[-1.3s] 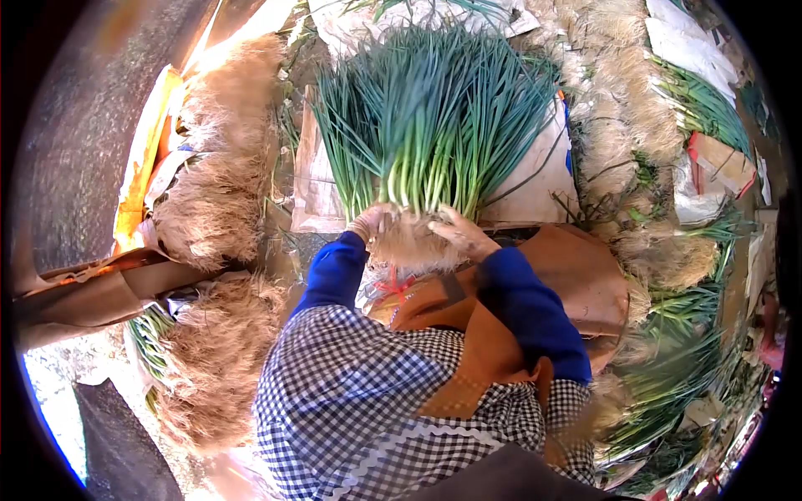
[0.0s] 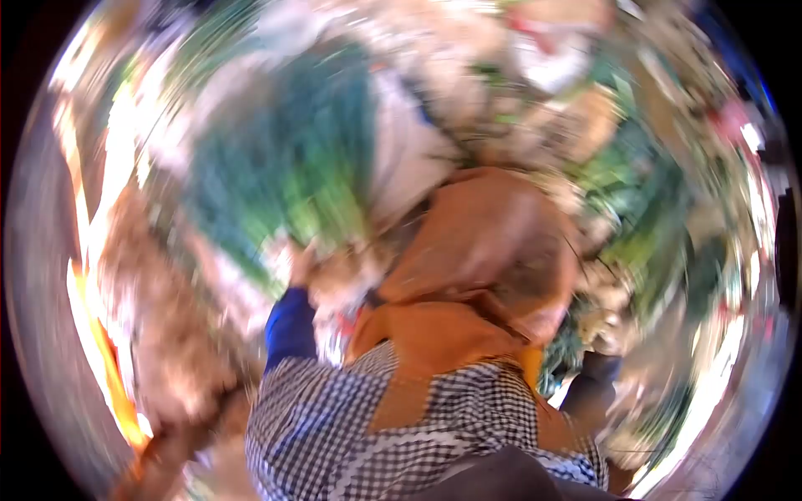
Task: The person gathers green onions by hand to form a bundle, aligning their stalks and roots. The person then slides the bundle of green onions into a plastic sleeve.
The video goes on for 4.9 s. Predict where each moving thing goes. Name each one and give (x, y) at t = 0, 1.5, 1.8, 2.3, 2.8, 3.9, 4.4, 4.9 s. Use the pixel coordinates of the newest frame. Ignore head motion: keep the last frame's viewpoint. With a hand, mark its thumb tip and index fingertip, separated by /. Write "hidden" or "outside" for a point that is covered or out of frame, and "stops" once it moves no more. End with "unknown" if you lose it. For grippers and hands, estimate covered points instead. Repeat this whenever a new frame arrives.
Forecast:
bunch of green onions: hidden (627, 270) (616, 258) (616, 258) (619, 259) (623, 274) stops
left hand: (315, 242)/(284, 230) (568, 302)/(571, 317) (561, 299)/(563, 313) (561, 299)/(564, 312) (564, 289)/(568, 302) (567, 314)/(569, 304) stops
right hand: (588, 332)/(582, 338) (606, 300)/(593, 296) (596, 280)/(587, 277) (599, 277)/(589, 272) (592, 299)/(586, 295) (601, 311)/(592, 313) (609, 296)/(601, 295) (585, 329)/(581, 325)

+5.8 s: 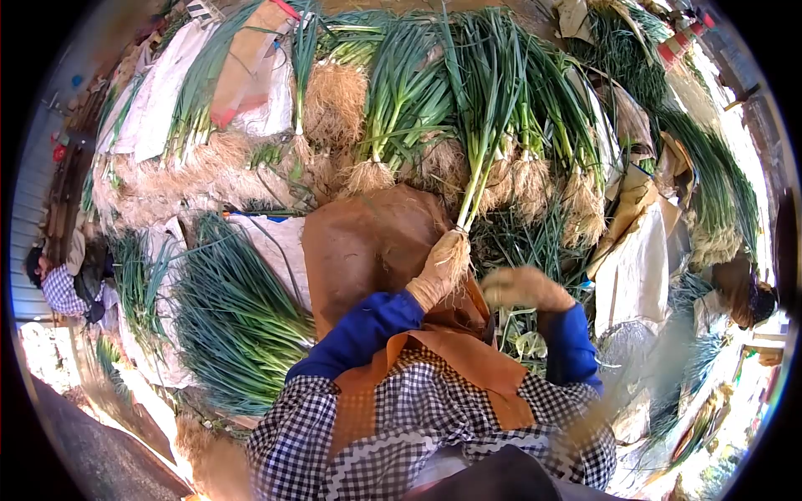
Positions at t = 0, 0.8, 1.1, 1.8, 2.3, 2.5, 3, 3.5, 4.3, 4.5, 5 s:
bunch of green onions: (480, 150) (463, 150) (466, 152) (489, 143) (435, 141) (341, 96) (252, 83) (363, 134) (396, 174) (429, 165) (428, 162)
left hand: (453, 231)/(462, 236) (446, 229)/(454, 232) (447, 229)/(460, 232) (474, 239)/(476, 235) (447, 224)/(457, 215) (348, 158)/(365, 151) (290, 120)/(298, 103) (412, 189)/(422, 202) (467, 244)/(471, 239) (450, 228)/(460, 230) (448, 240)/(457, 241)
right hand: (495, 293)/(496, 294) (505, 287)/(507, 292) (455, 238)/(460, 237) (480, 223)/(473, 223) (443, 193)/(445, 181) (392, 156)/(387, 154) (492, 113)/(472, 111) (545, 153)/(552, 158) (481, 212)/(486, 224) (536, 273)/(533, 280) (465, 195)/(465, 204)

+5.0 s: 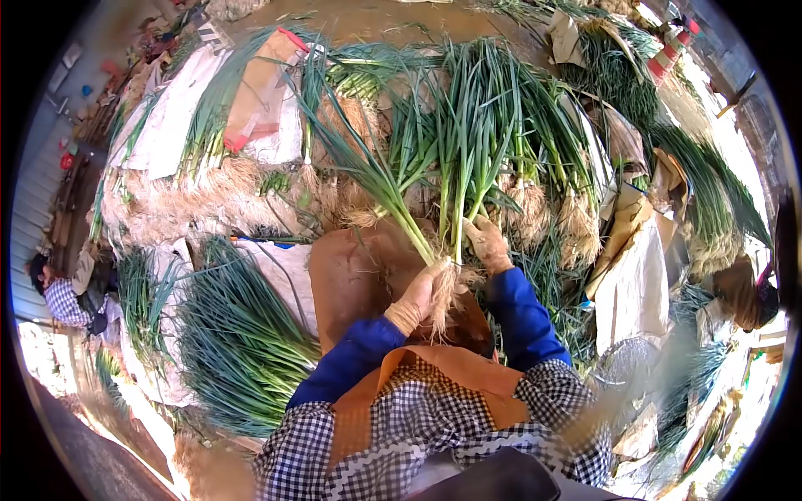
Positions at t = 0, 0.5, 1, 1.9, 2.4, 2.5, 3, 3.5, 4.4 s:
left hand: (449, 263)/(457, 265) (441, 256)/(453, 253) (430, 254)/(449, 257) (435, 261)/(448, 260) (434, 251)/(455, 256) (438, 247)/(459, 256) (449, 250)/(458, 252) (449, 255)/(458, 258) (418, 249)/(429, 253)
right hand: (464, 221)/(464, 230) (491, 299)/(495, 306) (447, 290)/(453, 299) (475, 288)/(481, 289) (472, 302)/(484, 305) (459, 289)/(467, 291) (517, 294)/(522, 288) (522, 325)/(524, 330) (458, 229)/(460, 226)

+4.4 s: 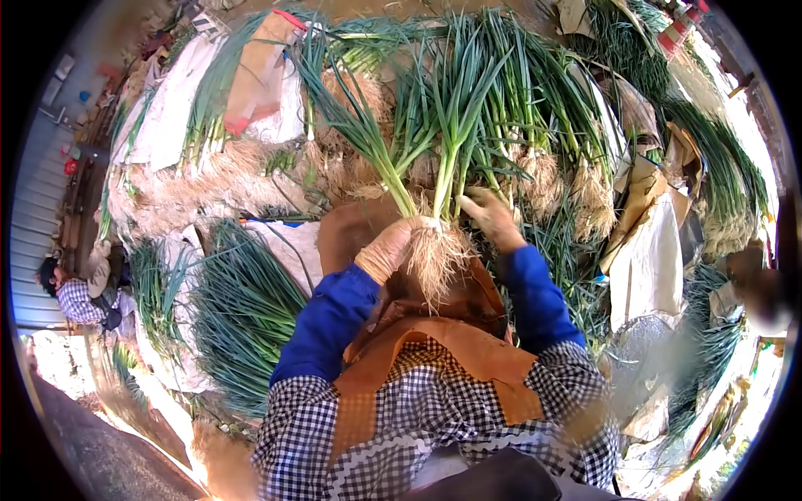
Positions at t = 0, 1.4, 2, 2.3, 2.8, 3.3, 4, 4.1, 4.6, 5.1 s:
bunch of green onions: (420, 163) (429, 181) (430, 179) (414, 185) (413, 182) (413, 178) (417, 180) (413, 181) (417, 182) (419, 184)
left hand: (427, 221)/(438, 225) (456, 243)/(463, 243) (452, 250)/(455, 247) (451, 250)/(463, 252) (434, 242)/(444, 248) stops
right hand: (468, 200)/(470, 197) (536, 258)/(529, 271) (495, 215)/(479, 221) (456, 203)/(460, 214) (453, 224)/(455, 212) (516, 288)/(527, 285) (469, 235)/(467, 250) (452, 238)/(450, 249) (490, 262)/(498, 250) (463, 250)/(459, 256)

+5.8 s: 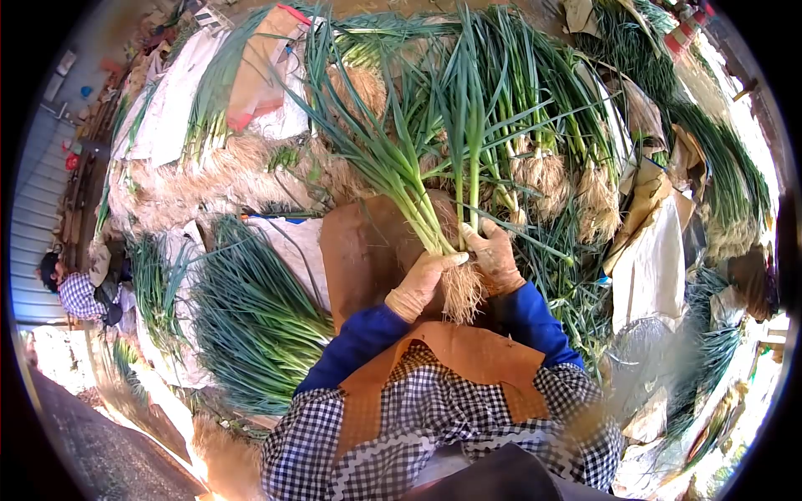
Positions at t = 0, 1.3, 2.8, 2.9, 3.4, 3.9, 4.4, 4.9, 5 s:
bunch of green onions: (424, 185) (409, 173) (427, 172) (430, 172) (423, 178) (428, 181) (422, 182) (416, 186) (415, 184)
left hand: (455, 250)/(466, 249) (405, 237)/(433, 214) (461, 233)/(470, 228) (461, 236)/(467, 228) (468, 251)/(473, 246) (461, 247)/(468, 240) (453, 246)/(455, 241) (447, 253)/(450, 243) (445, 255)/(447, 245)
right hand: (466, 225)/(463, 227) (502, 207)/(519, 204) (559, 267)/(553, 274) (580, 259)/(579, 268) (471, 176)/(469, 186) (483, 205)/(477, 214) (473, 256)/(480, 265) (456, 243)/(465, 247) (467, 234)/(472, 244)

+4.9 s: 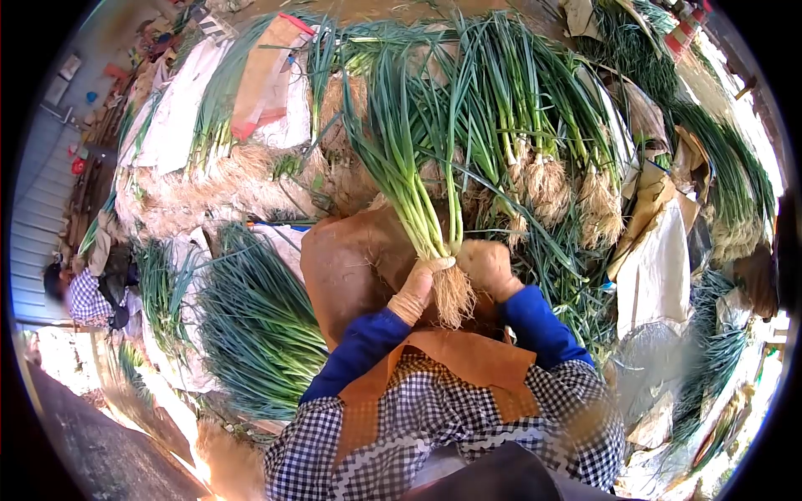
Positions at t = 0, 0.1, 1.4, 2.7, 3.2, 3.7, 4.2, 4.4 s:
bunch of green onions: (416, 194) (415, 192) (380, 186) (410, 192) (410, 191) (409, 194) (411, 195) (404, 197)
left hand: (447, 261)/(451, 250) (446, 263)/(448, 253) (397, 258)/(418, 212) (423, 267)/(449, 248) (412, 262)/(435, 247) (404, 261)/(425, 246) (409, 258)/(434, 244) (411, 259)/(431, 251)
right hand: (456, 250)/(465, 254) (467, 241)/(472, 251) (519, 306)/(531, 300) (462, 200)/(427, 204) (496, 262)/(501, 259) (451, 260)/(443, 261) (443, 238)/(428, 225) (433, 240)/(427, 243)

